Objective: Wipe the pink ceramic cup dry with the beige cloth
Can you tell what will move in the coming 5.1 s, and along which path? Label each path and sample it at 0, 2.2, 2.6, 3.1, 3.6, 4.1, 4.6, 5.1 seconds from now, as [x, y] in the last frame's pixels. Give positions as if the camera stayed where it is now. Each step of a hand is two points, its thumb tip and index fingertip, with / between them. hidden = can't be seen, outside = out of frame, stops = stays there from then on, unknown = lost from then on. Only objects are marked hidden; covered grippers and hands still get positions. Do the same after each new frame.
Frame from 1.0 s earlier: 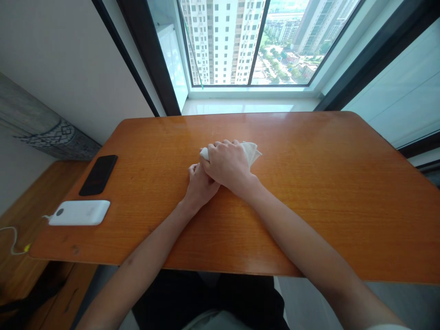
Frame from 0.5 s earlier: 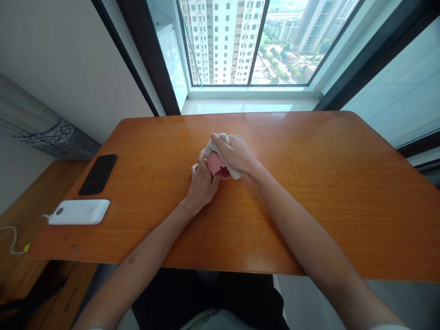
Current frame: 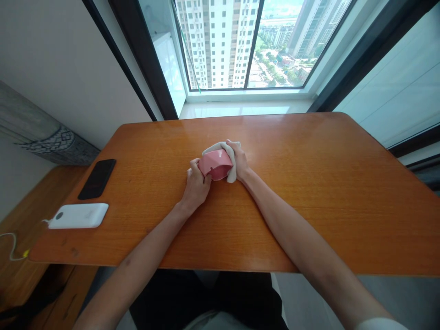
right hand: [227, 134]/[222, 152] [183, 164]/[194, 162] [226, 131]/[213, 151] [190, 155]/[198, 157] [191, 147]/[199, 158] [227, 131]/[214, 150] [176, 170]/[193, 164] [208, 133]/[204, 152]

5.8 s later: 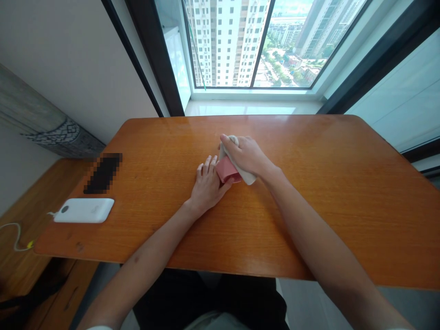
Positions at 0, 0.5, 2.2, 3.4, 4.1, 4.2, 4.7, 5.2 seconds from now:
beige cloth: [238, 160] [241, 164] [235, 161] [234, 157] [233, 151] [235, 155] [238, 163] [240, 153]
left hand: [233, 180]/[223, 160] [225, 175]/[216, 152] [222, 170]/[212, 148] unknown
right hand: [217, 135]/[223, 155] [211, 145]/[220, 157] [201, 146]/[207, 155] [193, 154]/[199, 154] [236, 125]/[216, 145] [225, 128]/[218, 148] [209, 141]/[218, 158] [250, 127]/[223, 143]

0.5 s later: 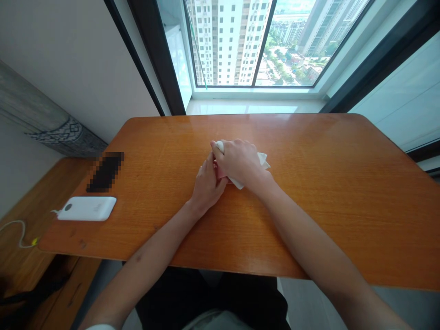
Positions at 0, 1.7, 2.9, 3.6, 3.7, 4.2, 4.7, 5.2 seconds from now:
pink ceramic cup: [222, 171] hidden hidden [223, 164] [226, 165] [221, 170] [231, 163] [226, 163]
beige cloth: [242, 163] [237, 160] [235, 155] [234, 150] [237, 154] [239, 162] [241, 152] [241, 155]
right hand: [212, 144]/[221, 156] [202, 145]/[208, 153] [195, 153]/[200, 153] [238, 124]/[217, 144] [227, 127]/[219, 147] [211, 140]/[220, 157] [252, 126]/[225, 142] [207, 144]/[213, 154]

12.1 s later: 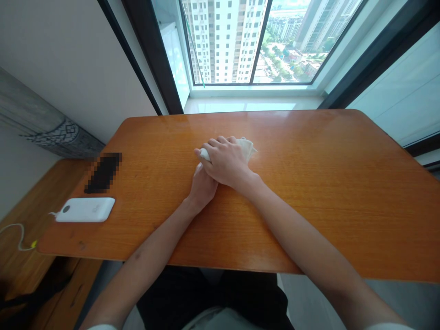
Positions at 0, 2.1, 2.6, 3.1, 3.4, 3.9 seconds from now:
right hand: [195, 151]/[206, 157] [197, 155]/[206, 157] [204, 142]/[210, 155] [242, 129]/[233, 149] [224, 130]/[228, 152] [210, 141]/[220, 157]

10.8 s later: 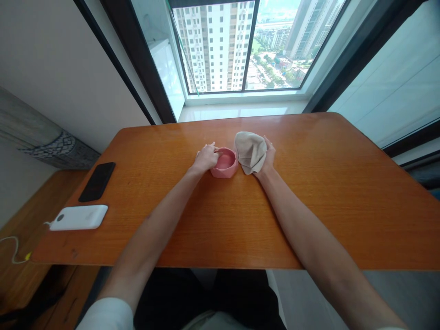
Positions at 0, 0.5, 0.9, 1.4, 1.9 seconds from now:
beige cloth: [250, 152] [232, 199] [230, 206] [230, 216] [230, 216]
left hand: [224, 153]/[223, 150] [195, 150]/[201, 145] [194, 152]/[198, 147] [197, 154]/[202, 150] [196, 157]/[196, 147]
right hand: [264, 134]/[255, 139] [241, 157]/[216, 165] [223, 188]/[224, 191] [225, 197]/[223, 192] [253, 148]/[257, 139]

